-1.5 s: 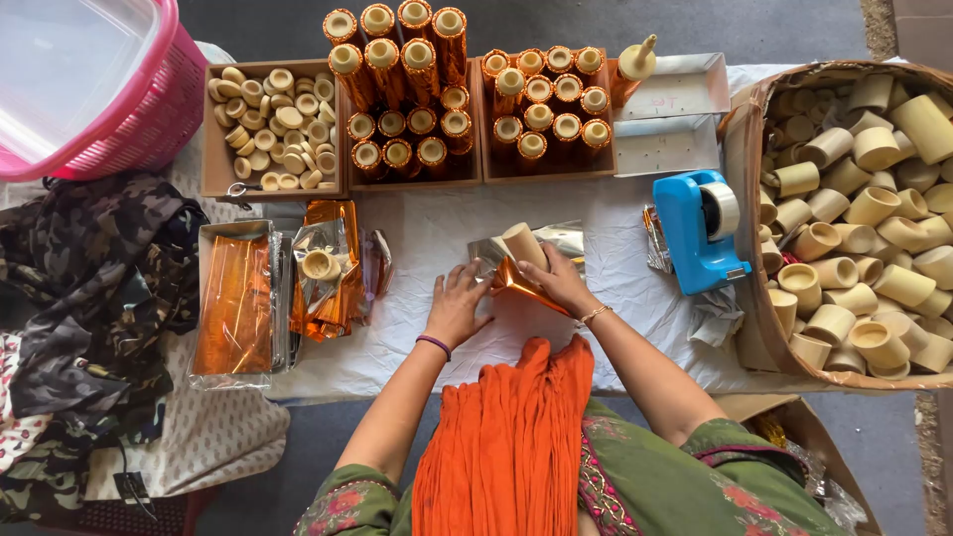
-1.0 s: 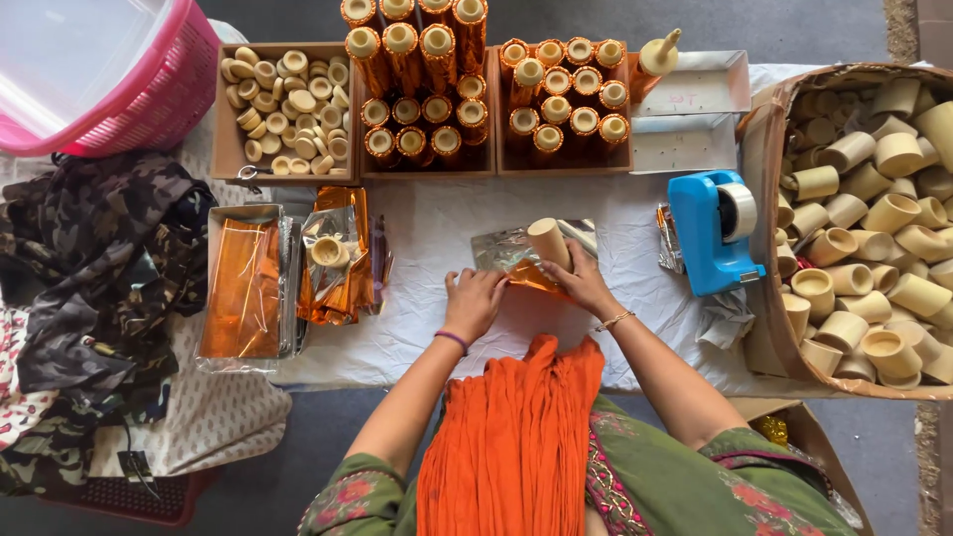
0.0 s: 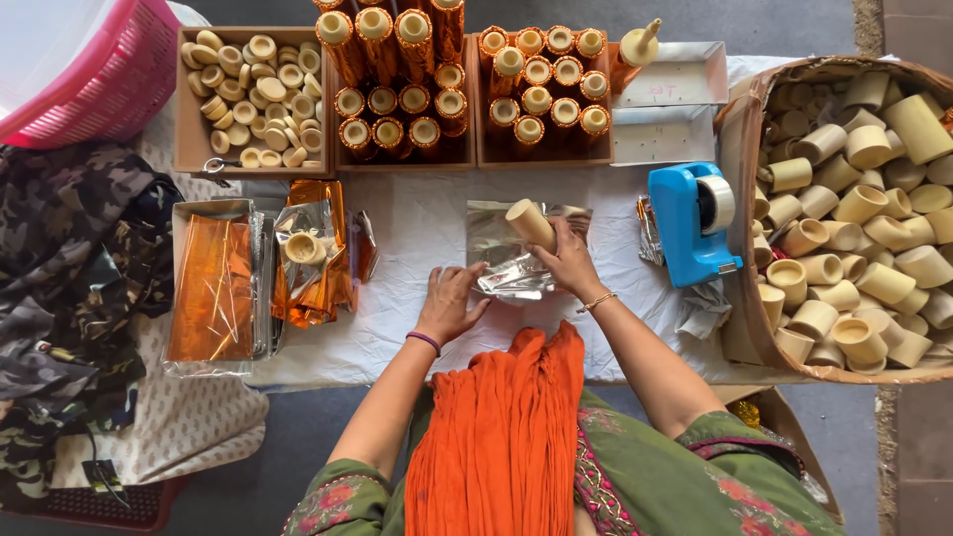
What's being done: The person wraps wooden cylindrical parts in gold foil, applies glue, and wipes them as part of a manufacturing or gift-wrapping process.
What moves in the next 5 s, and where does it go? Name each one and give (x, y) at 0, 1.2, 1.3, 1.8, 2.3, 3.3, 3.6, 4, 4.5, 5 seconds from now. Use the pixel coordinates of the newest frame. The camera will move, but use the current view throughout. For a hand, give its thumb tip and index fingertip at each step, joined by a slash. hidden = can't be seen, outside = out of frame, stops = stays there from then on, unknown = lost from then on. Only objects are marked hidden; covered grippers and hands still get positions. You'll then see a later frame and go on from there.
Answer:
pale wooden cylinder: (533, 228) (503, 266) (502, 266) (505, 264) (509, 252) (506, 244) (510, 248) (523, 245) hidden hidden
orange-gold foil sheet with silver backing: (524, 253) (537, 240) (536, 244) (540, 240) (538, 234) (535, 227) stops
left hand: (486, 303)/(481, 266) (476, 287)/(461, 269) (476, 289)/(458, 271) (479, 293)/(482, 277) (485, 265)/(484, 260) (481, 244)/(477, 236) (502, 272)/(504, 250) (507, 263)/(507, 245) stops
right hand: (530, 247)/(546, 223) (503, 287)/(512, 252) (501, 289)/(511, 253) (499, 283)/(509, 249) (526, 275)/(520, 253) (518, 255)/(521, 245) (522, 254)/(522, 244) (582, 271)/(590, 249) (751, 253)/(755, 248) (744, 249)/(745, 250)

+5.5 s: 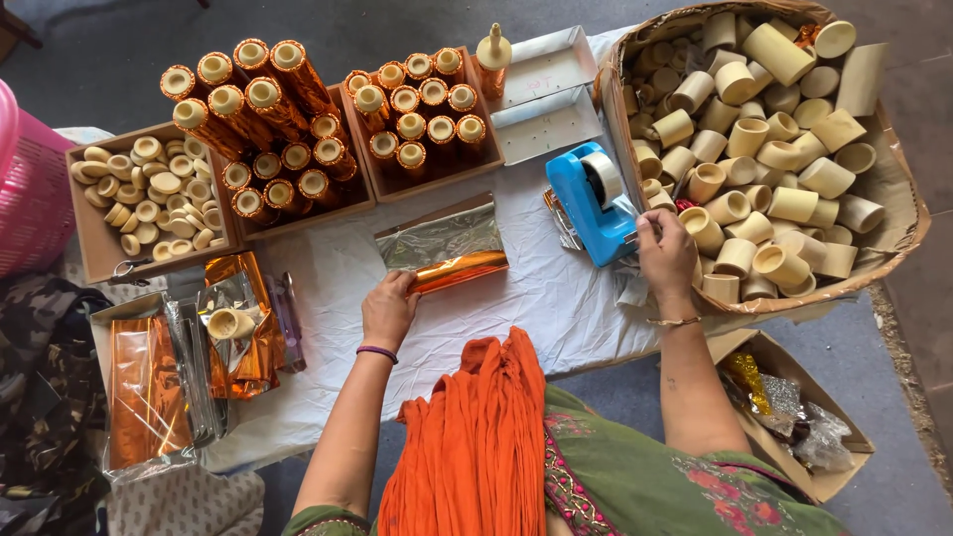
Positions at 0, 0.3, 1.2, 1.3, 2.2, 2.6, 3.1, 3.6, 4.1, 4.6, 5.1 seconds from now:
right hand: (639, 218)/(641, 222) (647, 225)/(640, 230) (632, 244)/(650, 237) (632, 244)/(648, 243) (615, 267)/(617, 265) (539, 285)/(540, 278) (446, 303)/(417, 263) (448, 295)/(418, 263) (433, 296)/(419, 246) (432, 291)/(426, 288) (427, 289)/(423, 287)

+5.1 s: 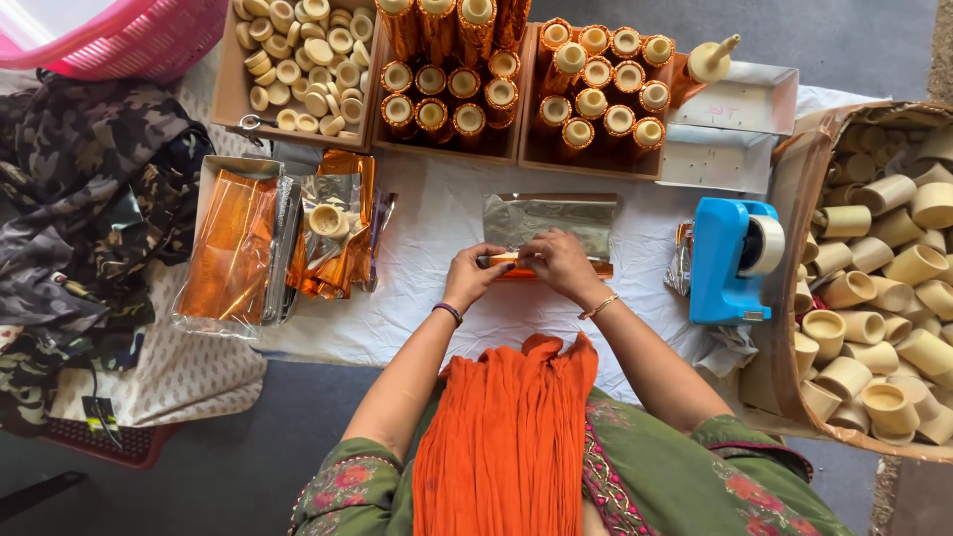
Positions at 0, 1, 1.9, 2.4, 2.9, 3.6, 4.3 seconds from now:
orange-gold foil sheet with silver backing: (549, 235) (550, 238) (552, 237) (551, 226) (551, 211) (548, 224) (550, 225)
left hand: (509, 265)/(504, 253) (508, 265)/(504, 255) (507, 269)/(506, 237) (515, 258)/(511, 225) (506, 234)/(503, 211) (504, 254)/(500, 232) (500, 252)/(499, 227)
right hand: (527, 262)/(524, 259) (528, 289)/(520, 260) (537, 261)/(532, 242) (534, 234)/(525, 219) (536, 232)/(525, 207) (530, 268)/(521, 227) (527, 240)/(519, 214)

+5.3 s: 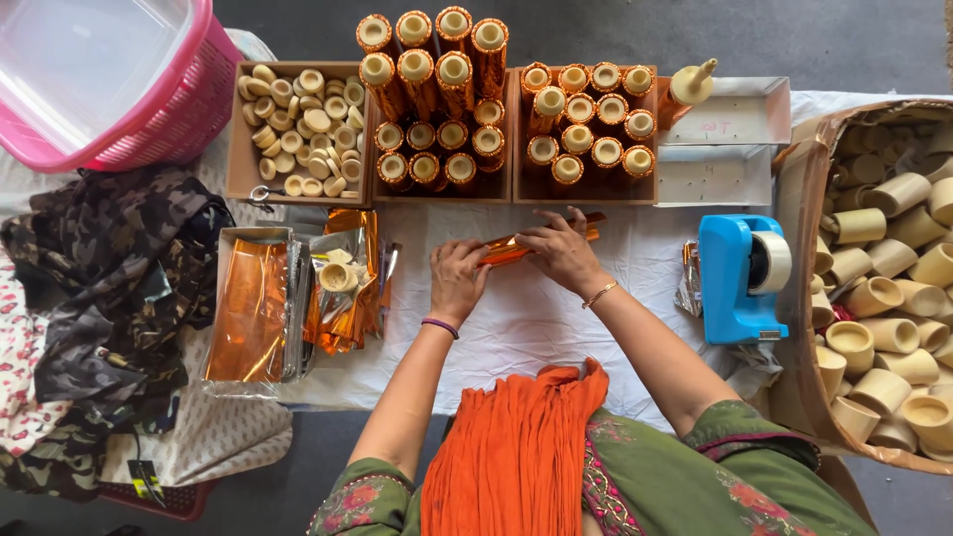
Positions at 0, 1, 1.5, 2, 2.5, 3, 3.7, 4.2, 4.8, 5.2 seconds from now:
right hand: (529, 259)/(518, 240) (525, 263)/(514, 229) (525, 257)/(521, 248) (624, 276)/(628, 271) (789, 317)/(790, 320) (779, 317)/(779, 316) (775, 328)/(809, 313) (764, 335)/(796, 336) (760, 334)/(776, 340) (754, 332)/(755, 331)

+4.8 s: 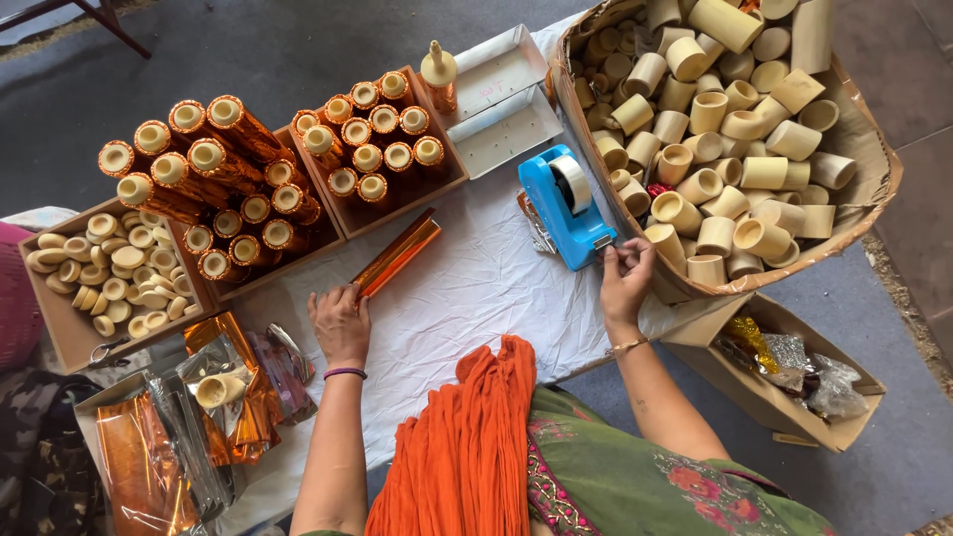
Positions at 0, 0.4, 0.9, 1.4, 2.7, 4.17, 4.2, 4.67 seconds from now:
left hand: (365, 297)/(357, 285) (366, 297)/(357, 284) (366, 296)/(358, 284) (366, 295)/(358, 280) (368, 315)/(365, 293) stops
right hand: (607, 247)/(623, 245) (609, 247)/(611, 246) (611, 250)/(612, 247) (610, 246)/(611, 245) (432, 300)/(432, 294) (387, 281)/(406, 268) (387, 280)/(406, 268) (402, 301)/(371, 278)

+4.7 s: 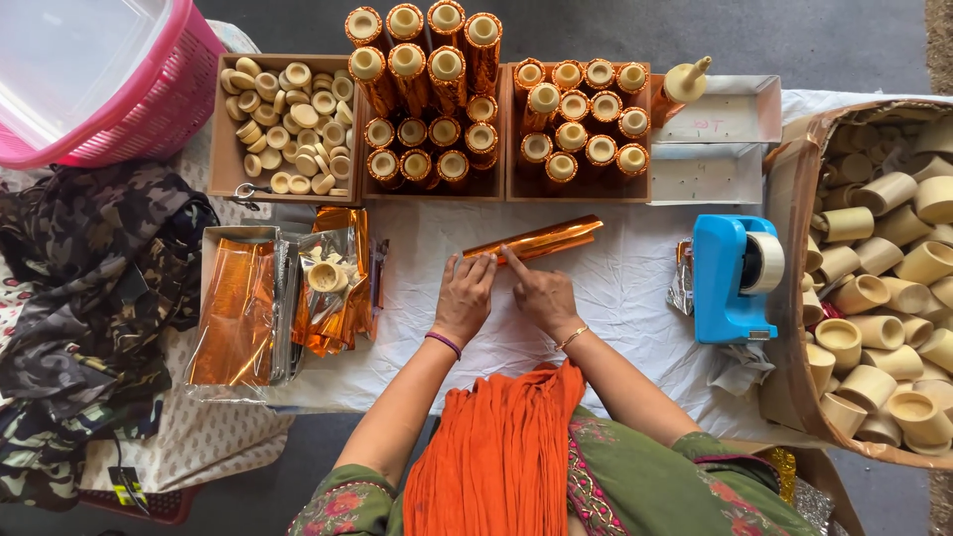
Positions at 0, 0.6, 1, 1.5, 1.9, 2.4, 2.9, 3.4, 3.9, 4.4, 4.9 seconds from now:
orange-gold foil sheet with silver backing: (532, 243) (533, 244) (541, 251) (566, 264) (545, 286) (540, 295) (543, 298) (546, 298) (538, 295) (528, 291) (537, 285)
left hand: (486, 281)/(493, 256) (489, 285)/(494, 258) (511, 277)/(502, 248) (517, 284)/(533, 290) (498, 292)/(518, 282) (506, 320)/(502, 291) (526, 287)/(524, 272) (530, 283)/(527, 275) (531, 280)/(525, 273) (522, 293)/(527, 272) (530, 284)/(524, 274)
right hand: (521, 279)/(508, 245) (540, 277)/(549, 226) (563, 311)/(573, 269) (557, 309)/(546, 269) (534, 323)/(540, 281) (535, 311)/(552, 295) (546, 303)/(550, 263) (558, 285)/(548, 272) (543, 287)/(543, 272) (542, 283)/(545, 269) (541, 306)/(541, 272)

